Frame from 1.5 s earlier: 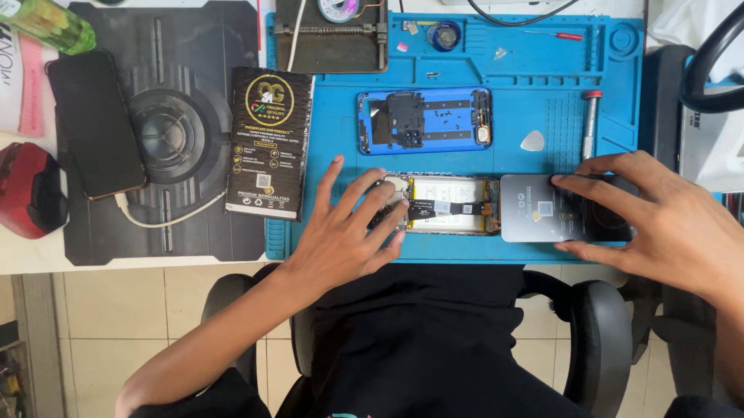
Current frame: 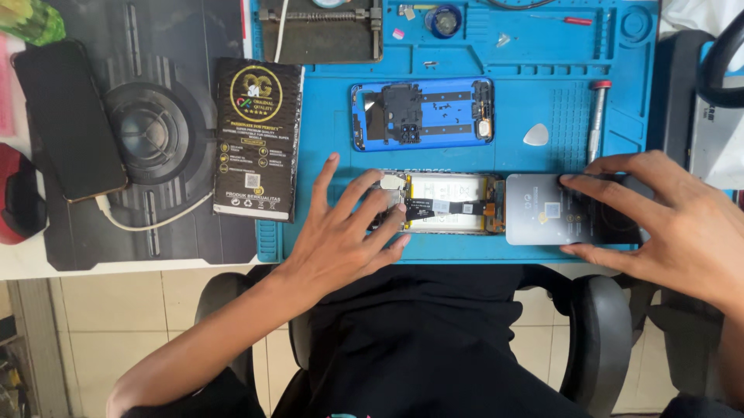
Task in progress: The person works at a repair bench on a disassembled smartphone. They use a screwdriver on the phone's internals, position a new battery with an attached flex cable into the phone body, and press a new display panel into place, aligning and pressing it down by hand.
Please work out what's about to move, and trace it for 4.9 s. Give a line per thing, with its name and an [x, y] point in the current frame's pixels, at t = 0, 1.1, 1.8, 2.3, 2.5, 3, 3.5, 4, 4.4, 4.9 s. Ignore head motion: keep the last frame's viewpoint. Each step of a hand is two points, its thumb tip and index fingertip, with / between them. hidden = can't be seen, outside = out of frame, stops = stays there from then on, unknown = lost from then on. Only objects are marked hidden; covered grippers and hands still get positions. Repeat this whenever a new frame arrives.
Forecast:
black phone display panel with gold logo: [573, 210] [572, 208] [566, 205] [546, 205] [522, 200] [494, 187] [482, 217] [466, 221] [454, 222] [436, 215]
left hand: [403, 238]/[395, 212] [406, 240]/[390, 219] [405, 231]/[393, 206] [484, 286]/[471, 154] [507, 253]/[503, 147] [495, 242]/[503, 142] [491, 239]/[506, 150] [488, 249]/[506, 163] [483, 252]/[512, 175] [474, 246]/[492, 165]
right hand: [579, 250]/[578, 181] [581, 253]/[578, 180] [580, 252]/[574, 168] [552, 249]/[554, 150] [563, 229]/[537, 137] [618, 146]/[650, 90] [506, 217]/[513, 196] [494, 222]/[501, 195] stops

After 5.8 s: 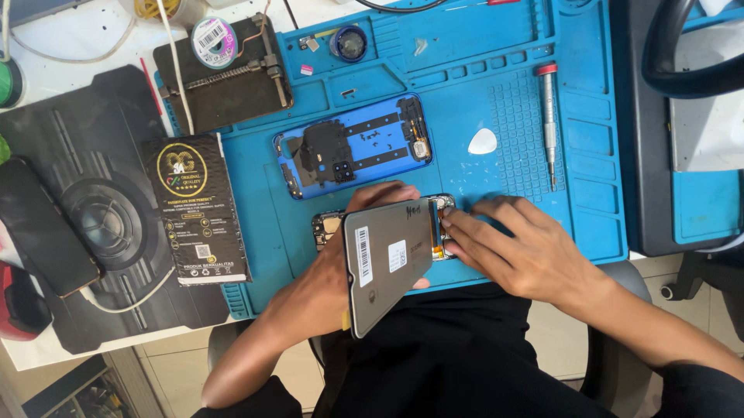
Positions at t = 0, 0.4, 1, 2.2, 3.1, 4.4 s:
black phone display panel with gold logo: [388, 265] [401, 269] [410, 276] [431, 283] [440, 283] [452, 286]
left hand: [423, 289]/[415, 209] [428, 291]/[423, 220] [431, 294]/[420, 197] [443, 295]/[436, 200] [445, 296]/[443, 199] [447, 294]/[443, 201]
right hand: [452, 247]/[454, 224] [451, 242]/[457, 220] [451, 245]/[450, 212] [459, 244]/[456, 216] [469, 230]/[463, 218] [474, 228]/[453, 210]

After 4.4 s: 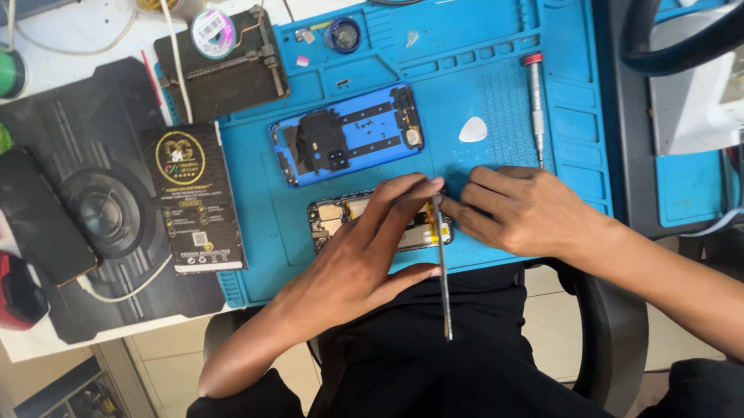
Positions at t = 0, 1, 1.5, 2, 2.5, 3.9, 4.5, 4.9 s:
black phone display panel with gold logo: [443, 265] [501, 243] [524, 228] [521, 205] [518, 199] [520, 201] [514, 202] [505, 204]
left hand: [438, 274]/[433, 182] [448, 275]/[457, 179] [466, 262]/[469, 175] [387, 268]/[345, 165] [242, 222]/[124, 184] [333, 265]/[290, 187] [397, 264]/[397, 192] [397, 260]/[396, 193]
right hand: [465, 214]/[445, 196] [551, 199]/[542, 167] [514, 272]/[495, 170] [545, 245]/[530, 160] [544, 236]/[528, 164] [542, 237]/[529, 167] [537, 242]/[523, 169] [522, 240]/[508, 172]

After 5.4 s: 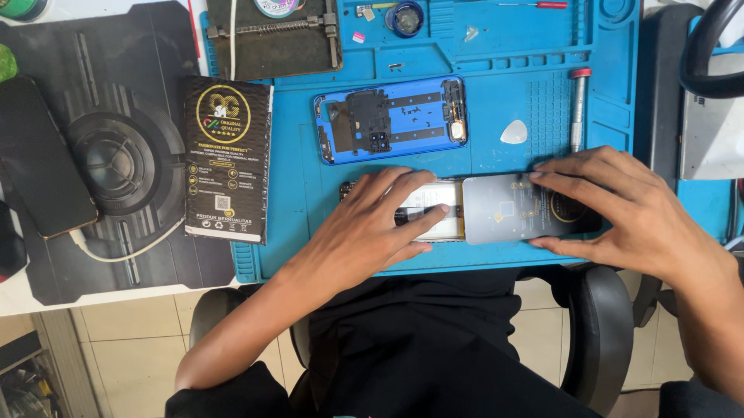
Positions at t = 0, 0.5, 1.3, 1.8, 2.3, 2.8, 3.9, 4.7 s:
silver screwdriver with red cap: [578, 115] [578, 115] [578, 115] [556, 120] stops
left hand: [424, 253]/[440, 212] [427, 254]/[444, 209] [424, 251]/[444, 206] [383, 245]/[382, 174] [373, 247]/[374, 168] [368, 249]/[363, 204] [378, 249]/[370, 206] [370, 248]/[369, 208]
right hand: [544, 245]/[540, 176] [548, 245]/[543, 174] [543, 242]/[540, 177] [537, 247]/[536, 180] [542, 250]/[541, 178] [421, 299]/[424, 264] [390, 294]/[387, 271] [382, 289]/[400, 250]

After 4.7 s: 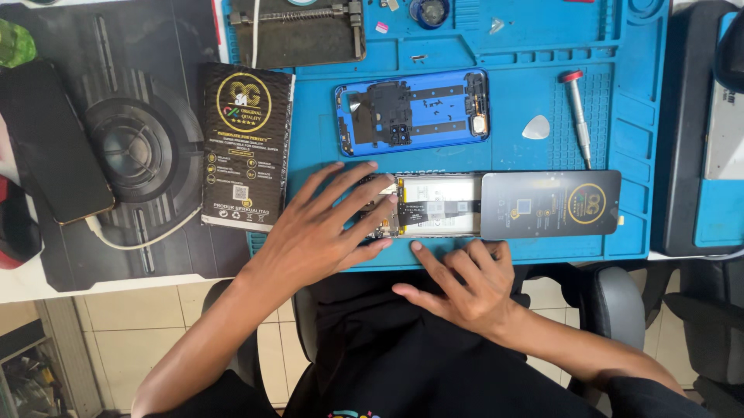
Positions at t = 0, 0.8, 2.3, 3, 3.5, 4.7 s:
left hand: [387, 241]/[388, 201] [382, 251]/[383, 215] [387, 243]/[387, 219] stops
right hand: [397, 283]/[417, 244] [408, 267]/[419, 241] [412, 264]/[418, 239] [414, 264]/[418, 239] [412, 263]/[416, 237] [408, 261]/[413, 232]

